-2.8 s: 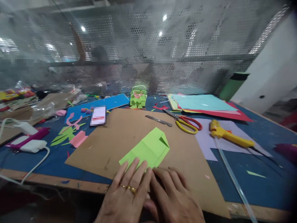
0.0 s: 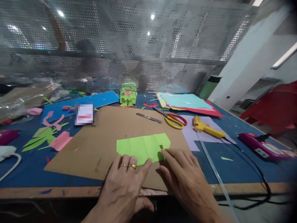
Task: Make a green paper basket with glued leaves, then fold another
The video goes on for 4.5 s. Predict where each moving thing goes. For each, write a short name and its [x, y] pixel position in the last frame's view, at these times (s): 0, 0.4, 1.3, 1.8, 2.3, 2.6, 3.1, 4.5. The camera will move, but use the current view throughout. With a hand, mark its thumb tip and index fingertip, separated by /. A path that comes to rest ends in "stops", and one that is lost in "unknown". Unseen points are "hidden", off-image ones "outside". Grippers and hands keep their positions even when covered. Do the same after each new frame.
green folded paper sheet: [143, 148] [143, 148] [143, 149] [143, 144] [144, 146] [148, 148] [150, 138] [154, 140]
left hand: [151, 209]/[150, 159] [151, 210]/[150, 160] [148, 197]/[135, 158] [132, 186]/[131, 149] [140, 127]/[139, 123] [143, 139]/[144, 130] [142, 128]/[145, 126] [130, 146]/[139, 144]
right hand: [163, 164]/[159, 153] [158, 167]/[153, 161] [160, 165]/[157, 151] [179, 157]/[172, 143] [153, 143]/[150, 135] [155, 140]/[153, 137] [158, 125]/[155, 129] [161, 121]/[166, 124]

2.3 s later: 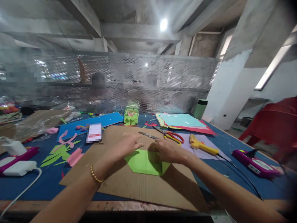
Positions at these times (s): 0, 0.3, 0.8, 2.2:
green folded paper sheet: [146, 162] [150, 164] [151, 154] [155, 155]
left hand: [142, 144]/[141, 141] [145, 156]/[145, 147] [144, 144]/[146, 142] [135, 159]/[142, 158]
right hand: [154, 159]/[151, 152] [155, 156]/[154, 154] [157, 142]/[155, 146] [160, 139]/[164, 142]

